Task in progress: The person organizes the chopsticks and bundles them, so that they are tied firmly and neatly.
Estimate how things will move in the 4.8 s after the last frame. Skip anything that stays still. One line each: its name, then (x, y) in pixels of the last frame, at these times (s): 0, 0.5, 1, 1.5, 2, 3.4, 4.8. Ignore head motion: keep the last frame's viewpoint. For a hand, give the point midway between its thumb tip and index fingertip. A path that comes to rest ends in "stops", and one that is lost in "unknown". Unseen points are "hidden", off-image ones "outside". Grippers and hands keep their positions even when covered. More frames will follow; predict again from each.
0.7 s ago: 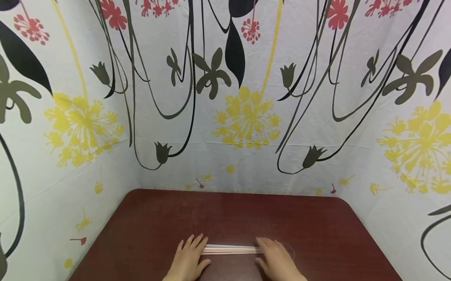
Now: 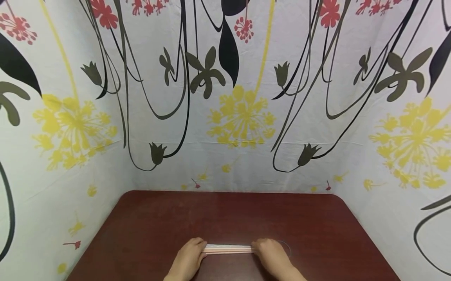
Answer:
right hand: (259, 253) (258, 248) (256, 244) (257, 249) (257, 250) (248, 248) (272, 220)

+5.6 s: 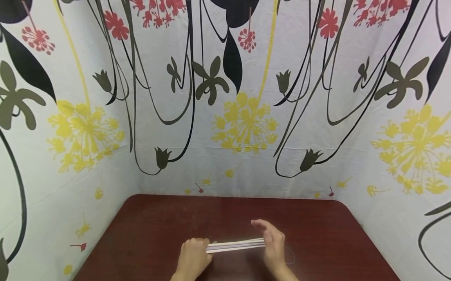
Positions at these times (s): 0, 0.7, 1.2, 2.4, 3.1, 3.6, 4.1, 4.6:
bundle of pastel chopsticks: (230, 246) (229, 245) (226, 244) (226, 236) (216, 238) (218, 236) (224, 242) (218, 234)
blue rubber band: (288, 257) (288, 257) (288, 257) hidden (284, 253) (270, 234) (268, 229) (249, 238)
left hand: (211, 251) (212, 246) (206, 241) (201, 232) (193, 234) (194, 232) (199, 235) (196, 230)
right hand: (266, 225) (263, 223) (263, 223) (265, 219) (291, 250) (278, 233) (274, 225) (256, 249)

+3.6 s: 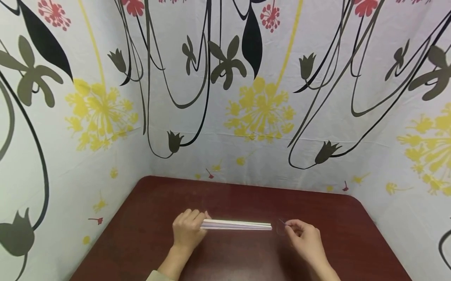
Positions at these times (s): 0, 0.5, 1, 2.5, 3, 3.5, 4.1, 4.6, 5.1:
blue rubber band: (280, 226) (279, 221) (259, 229) (264, 227) (267, 228) (263, 230) (270, 233) (257, 224) (261, 223)
right hand: (289, 226) (286, 218) (266, 240) (274, 245) (277, 243) (271, 248) (275, 228) (262, 235) (266, 243)

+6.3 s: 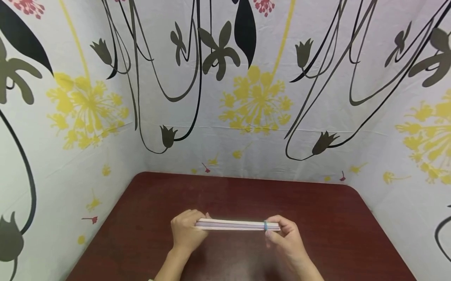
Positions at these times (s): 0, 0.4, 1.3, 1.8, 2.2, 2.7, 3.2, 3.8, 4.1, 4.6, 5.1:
bundle of pastel chopsticks: (230, 225) (231, 223) (233, 224) (236, 225) (236, 225) (243, 232) (240, 226) (238, 226) (244, 231) (237, 225) (239, 225)
blue rubber band: (266, 226) (266, 223) (260, 225) (255, 227) (252, 226) (250, 226) (249, 226) (249, 227) (247, 226) stops
left hand: (208, 220) (209, 219) (207, 219) (208, 220) (208, 220) (217, 222) (212, 220) (211, 221) (216, 223) (215, 219) (221, 227)
right hand: (269, 228) (277, 224) (266, 229) (263, 231) (261, 231) (252, 237) (263, 229) (256, 231) (245, 234) (260, 225) (272, 223)

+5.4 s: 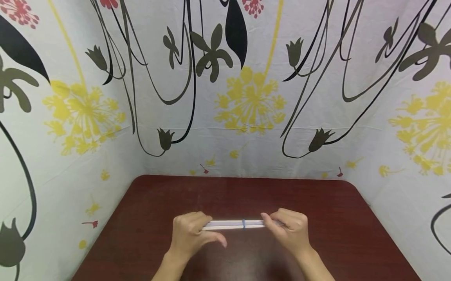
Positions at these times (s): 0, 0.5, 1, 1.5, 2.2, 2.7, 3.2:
left hand: (222, 235) (225, 230) (222, 227) (216, 223) (219, 223) (215, 223) unknown
right hand: (271, 221) (265, 218) (285, 196) (256, 222) (264, 224) (266, 224) unknown

